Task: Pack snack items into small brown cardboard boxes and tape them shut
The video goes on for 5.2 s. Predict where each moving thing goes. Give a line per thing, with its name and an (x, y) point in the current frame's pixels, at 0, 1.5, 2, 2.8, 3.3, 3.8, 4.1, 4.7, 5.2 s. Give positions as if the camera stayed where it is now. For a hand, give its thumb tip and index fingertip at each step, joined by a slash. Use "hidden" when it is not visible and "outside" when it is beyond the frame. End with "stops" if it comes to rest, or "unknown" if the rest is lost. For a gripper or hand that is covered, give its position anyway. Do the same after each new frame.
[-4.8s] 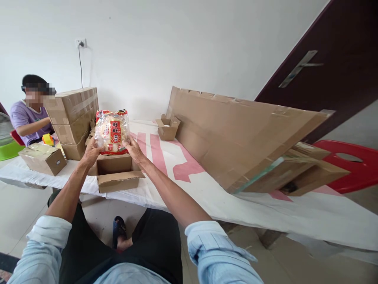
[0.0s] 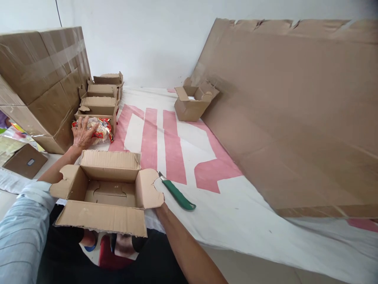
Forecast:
open empty small cardboard box: (108, 192) (104, 165) (97, 140) (91, 135) (91, 138) (88, 139) stops
small cardboard box with shiny tape: (18, 158) (18, 158) (18, 158) (18, 158) (18, 158) (18, 158) (15, 159) (17, 161) (51, 173)
left hand: (99, 138)/(98, 124) (93, 181)/(97, 181) (94, 151)/(98, 150) (88, 144)/(93, 144) (90, 152)/(97, 138) (56, 158)/(56, 142) (32, 158)/(24, 148) (36, 156)/(24, 145) (63, 170)/(55, 152)
right hand: (144, 172)/(145, 175) (136, 165)/(127, 167) (136, 167)/(128, 169) (133, 170)/(127, 172) (131, 172)/(127, 174) stops

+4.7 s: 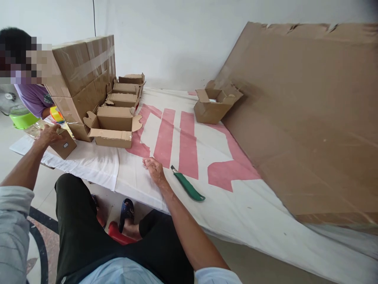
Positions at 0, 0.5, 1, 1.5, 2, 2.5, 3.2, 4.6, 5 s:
small cardboard box with shiny tape: (54, 140) (80, 151) (83, 151) (113, 163) (128, 170) (126, 171) stops
left hand: (69, 137)/(60, 128) (91, 149)/(85, 134) (75, 139)/(69, 134) (98, 157)/(93, 147) (109, 164)/(107, 153) (107, 166)/(106, 155) (103, 165)/(105, 163) (102, 160)/(103, 163) (101, 159)/(103, 162)
right hand: (145, 159)/(142, 162) (145, 159)/(142, 162) (144, 159)/(141, 162) (150, 157)/(143, 156) (162, 163)/(147, 155) (149, 165)/(150, 151) (150, 167)/(152, 152) (148, 165)/(149, 151) (148, 165)/(149, 150)

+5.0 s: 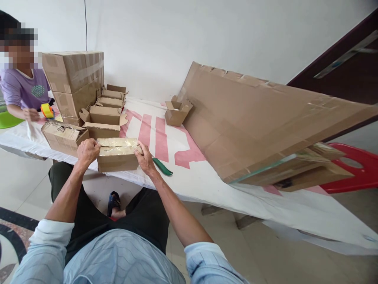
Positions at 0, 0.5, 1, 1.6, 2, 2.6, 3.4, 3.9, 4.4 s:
small cardboard box with shiny tape: (118, 155) (118, 154) (118, 154) (117, 154) (117, 155) (118, 155) (114, 150) stops
left hand: (97, 146)/(98, 149) (98, 144)/(98, 147) (98, 150)/(97, 146) (98, 149)/(99, 150) (98, 149)/(100, 150) (102, 149)/(105, 148) (103, 143)/(103, 143) (103, 141)/(100, 141) (102, 142)/(99, 140)
right hand: (134, 149)/(135, 139) (134, 149)/(135, 140) (134, 149)/(135, 141) (134, 149)/(135, 141) (134, 150)/(135, 142) (135, 150)/(136, 141) (130, 146)/(134, 136) (147, 143)/(145, 139) (157, 147)/(158, 143)

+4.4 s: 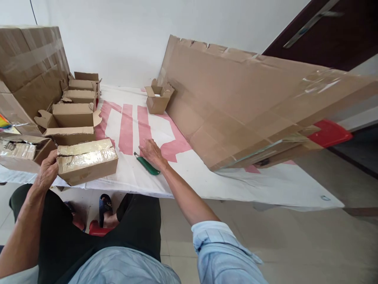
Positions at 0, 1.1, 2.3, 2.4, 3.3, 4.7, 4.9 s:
small cardboard box with shiny tape: (87, 162) hidden (90, 167) (90, 167) (90, 168) (97, 166) (97, 166)
green utility knife: (147, 164) (145, 151) (104, 145) (101, 144) (82, 151) (101, 150) (107, 148)
right hand: (140, 146)/(141, 141) (144, 141)/(141, 148) (108, 147)/(112, 153) (104, 145)/(110, 151) (87, 150)/(91, 154) (101, 149)/(113, 148) (110, 146)/(119, 148)

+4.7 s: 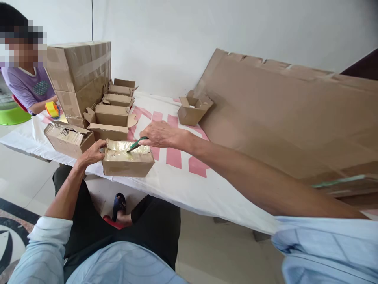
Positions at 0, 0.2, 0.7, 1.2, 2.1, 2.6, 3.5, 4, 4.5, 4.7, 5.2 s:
green utility knife: (137, 144) (142, 144) (162, 141) (141, 140) (135, 144) (155, 144) (174, 160) (152, 143) (162, 142) (166, 142) (155, 142)
right hand: (135, 144)/(147, 146) (144, 143)/(152, 146) (166, 141)/(170, 144) (145, 141)/(149, 146) (139, 144)/(144, 146) (161, 144)/(163, 145) (176, 163)/(172, 163) (154, 142)/(155, 147) unknown

